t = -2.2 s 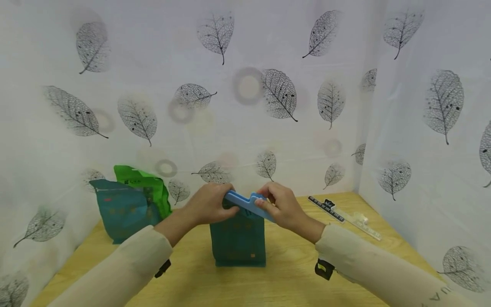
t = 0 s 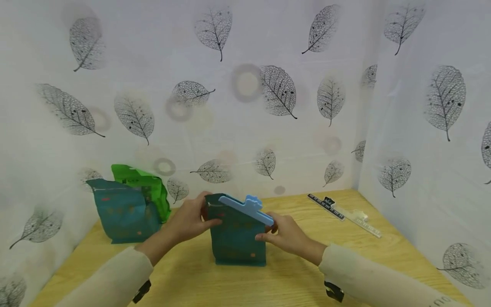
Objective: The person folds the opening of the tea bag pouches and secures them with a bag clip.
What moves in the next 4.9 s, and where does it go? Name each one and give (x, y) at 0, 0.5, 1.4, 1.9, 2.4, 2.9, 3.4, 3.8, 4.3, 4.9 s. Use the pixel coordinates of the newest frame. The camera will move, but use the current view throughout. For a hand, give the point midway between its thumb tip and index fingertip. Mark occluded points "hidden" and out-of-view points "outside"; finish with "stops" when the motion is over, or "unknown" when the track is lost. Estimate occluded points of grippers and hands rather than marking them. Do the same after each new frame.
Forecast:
teal tea pouch: (238, 232) (238, 232) (243, 230) (253, 226) (262, 224) (271, 219) (279, 218) (280, 216) (278, 212) (277, 208)
teal tea pouch: (124, 211) (124, 211) (124, 211) (124, 211) (125, 208) (124, 210) (126, 210) (127, 213) (132, 218) (140, 221)
light blue bag clip: (248, 209) (248, 208) (255, 207) (264, 204) (274, 202) (284, 198) (292, 197) (293, 196) (291, 190) (290, 188)
left hand: (218, 213) (214, 226) (173, 224) (152, 221) (131, 220) (125, 219) (124, 214) (125, 218) (128, 223) (136, 226)
right hand: (256, 230) (252, 241) (258, 239) (267, 236) (276, 232) (284, 230) (292, 228) (293, 228) (290, 222) (294, 219)

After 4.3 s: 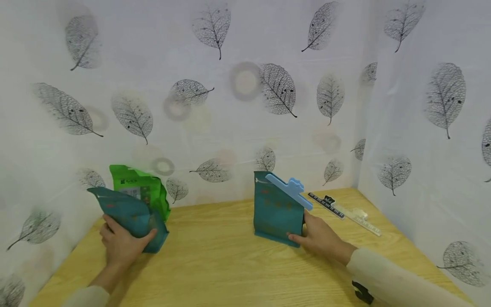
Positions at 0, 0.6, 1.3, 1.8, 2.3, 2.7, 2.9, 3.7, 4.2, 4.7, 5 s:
teal tea pouch: (278, 211) (277, 207) (278, 201) (277, 196) (277, 192) (277, 192) (276, 190) (274, 184) stops
teal tea pouch: (131, 218) (139, 221) (152, 223) (160, 225) (168, 225) (173, 224) (175, 224) (185, 221) (193, 222) (201, 224) (203, 225)
light blue bag clip: (291, 189) (290, 187) (289, 181) (289, 177) (288, 173) (288, 172) (287, 171) (284, 166) stops
black and white bag clip: (327, 205) (327, 205) (327, 205) (327, 205) (327, 205) (327, 205) (327, 205) (327, 205) (327, 205) (327, 205) (316, 199)
left hand: (127, 223) (135, 226) (149, 229) (157, 229) (164, 228) (170, 228) (172, 227) (184, 225) (191, 226) (198, 227) (201, 228)
right hand: (290, 221) (294, 218) (295, 212) (295, 209) (294, 214) (295, 216) (293, 215) (291, 209) (291, 208) (308, 204) (319, 202)

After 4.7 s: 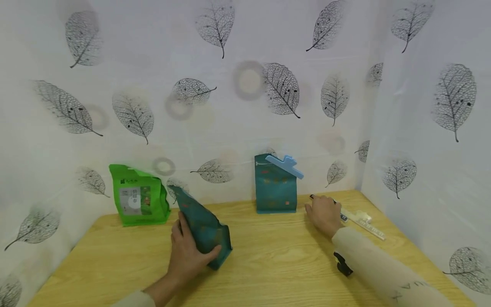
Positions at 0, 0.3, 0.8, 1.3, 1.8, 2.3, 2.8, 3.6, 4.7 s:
teal tea pouch: (202, 226) (204, 227) (210, 230) (211, 231) (212, 231) (215, 231) (220, 232) (231, 232) (238, 235)
black and white bag clip: (331, 209) (320, 201) (322, 203) (322, 204) (321, 207) (317, 214) (314, 220) (298, 229) (291, 244)
left hand: (199, 229) (201, 230) (206, 232) (209, 233) (209, 233) (212, 234) (216, 235) (216, 234) (217, 228)
right hand: (311, 207) (322, 204) (325, 207) (323, 211) (318, 221) (313, 229) (308, 237) (294, 248) (279, 234)

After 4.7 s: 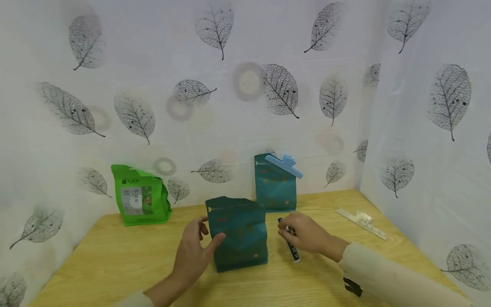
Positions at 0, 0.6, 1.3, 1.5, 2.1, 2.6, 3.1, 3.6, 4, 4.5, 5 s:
left hand: (217, 226) (220, 203) (241, 198) (243, 203) (243, 212) (243, 212) (242, 213) stops
right hand: (278, 233) (267, 207) (256, 200) (256, 203) (256, 211) (253, 216) (253, 219) (254, 218) (262, 210) (292, 230) (295, 236)

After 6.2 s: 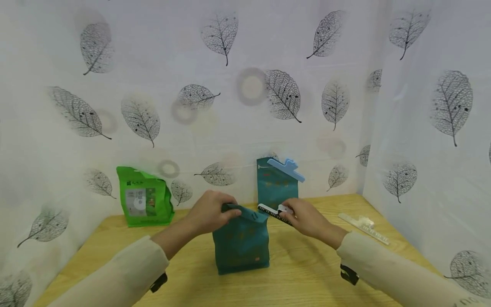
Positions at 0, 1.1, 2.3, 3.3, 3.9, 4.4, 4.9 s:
black and white bag clip: (278, 213) (266, 210) (261, 212) (252, 212) (246, 211) stops
left hand: (240, 214) (240, 214) (240, 214) (241, 213) (240, 203) (240, 210) (238, 213)
right hand: (280, 213) (272, 207) (266, 208) (255, 208) (251, 206) (250, 204) (256, 222)

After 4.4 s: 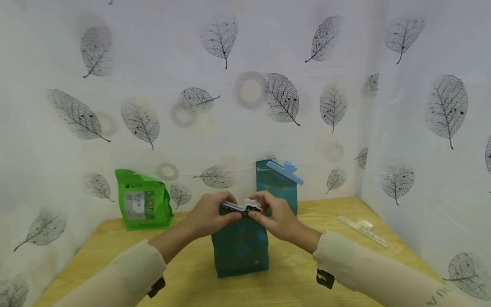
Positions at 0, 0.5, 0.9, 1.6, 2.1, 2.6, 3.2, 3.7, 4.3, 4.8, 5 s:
teal tea pouch: (240, 243) (240, 242) (240, 242) (239, 242) (239, 242) (239, 241) (247, 238) (256, 235) (268, 228) (275, 222) (278, 220)
black and white bag clip: (247, 210) (247, 211) (247, 210) (247, 212) (247, 211) (248, 211) (256, 210) (265, 208) (278, 202) (285, 198) (288, 194)
left hand: (239, 212) (237, 216) (236, 216) (224, 231) (229, 240) (229, 240) (235, 236) (239, 234) (219, 230) (206, 232) (198, 224)
right hand: (249, 206) (255, 224) (255, 226) (253, 230) (255, 229) (254, 230) (261, 228) (272, 225) (284, 221) (292, 218) (295, 211)

